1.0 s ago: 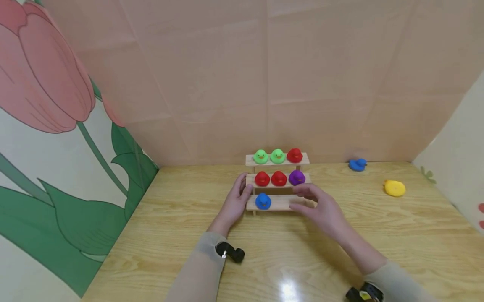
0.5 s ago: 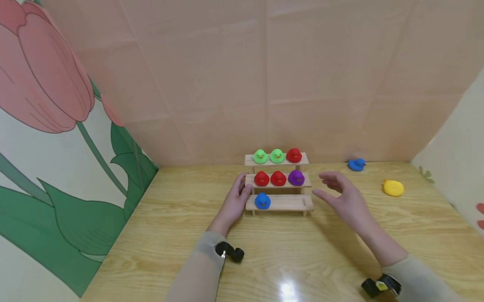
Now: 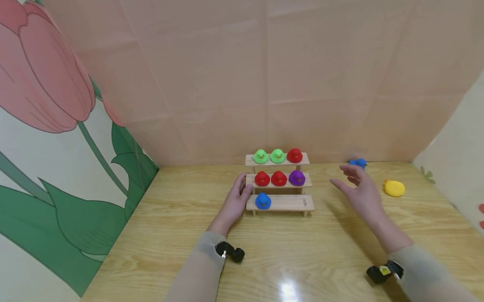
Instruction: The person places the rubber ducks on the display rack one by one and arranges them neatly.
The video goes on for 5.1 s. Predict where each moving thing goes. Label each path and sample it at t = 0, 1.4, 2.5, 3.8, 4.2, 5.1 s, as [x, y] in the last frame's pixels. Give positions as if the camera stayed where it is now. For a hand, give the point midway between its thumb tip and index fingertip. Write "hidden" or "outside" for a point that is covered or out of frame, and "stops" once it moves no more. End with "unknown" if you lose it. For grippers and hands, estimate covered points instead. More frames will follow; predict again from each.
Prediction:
blue rubber duck: [358, 164] [358, 165] [357, 165] [349, 170] stops
right hand: [346, 173] [364, 159] [362, 162] [354, 167] [356, 166] [358, 165]

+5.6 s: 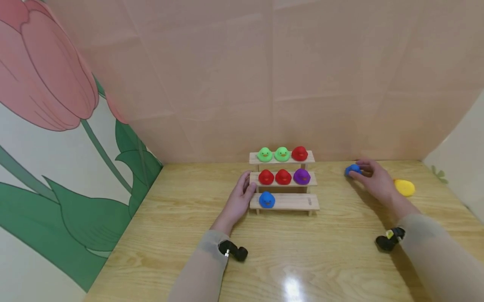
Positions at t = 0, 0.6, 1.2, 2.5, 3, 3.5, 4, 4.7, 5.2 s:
blue rubber duck: [353, 170] [345, 170] [335, 171] [301, 187] [290, 197] [287, 199] stops
right hand: [363, 167] [356, 167] [347, 171] [311, 190] [298, 199] [294, 200] stops

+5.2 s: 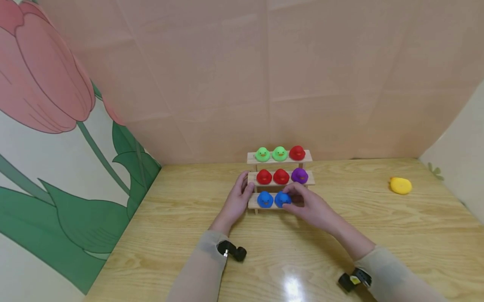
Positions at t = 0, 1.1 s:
right hand: [292, 200] [317, 193]

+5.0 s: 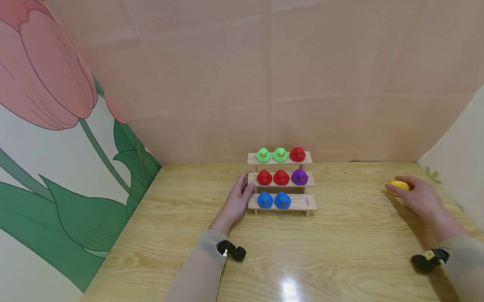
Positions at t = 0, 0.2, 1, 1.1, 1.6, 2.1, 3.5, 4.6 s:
yellow rubber duck: [399, 187] [399, 187] [396, 187] [392, 186] [377, 181] [363, 178] [352, 176] [341, 181]
right hand: [403, 182] [402, 182] [401, 181] [397, 181] [379, 176] [366, 174] [356, 172] [346, 179]

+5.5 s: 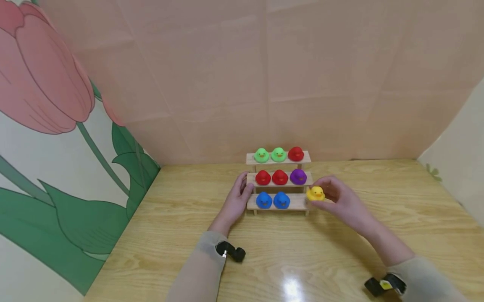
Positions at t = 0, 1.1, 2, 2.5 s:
yellow rubber duck: [315, 195] [302, 201] stops
right hand: [322, 194] [309, 201] stops

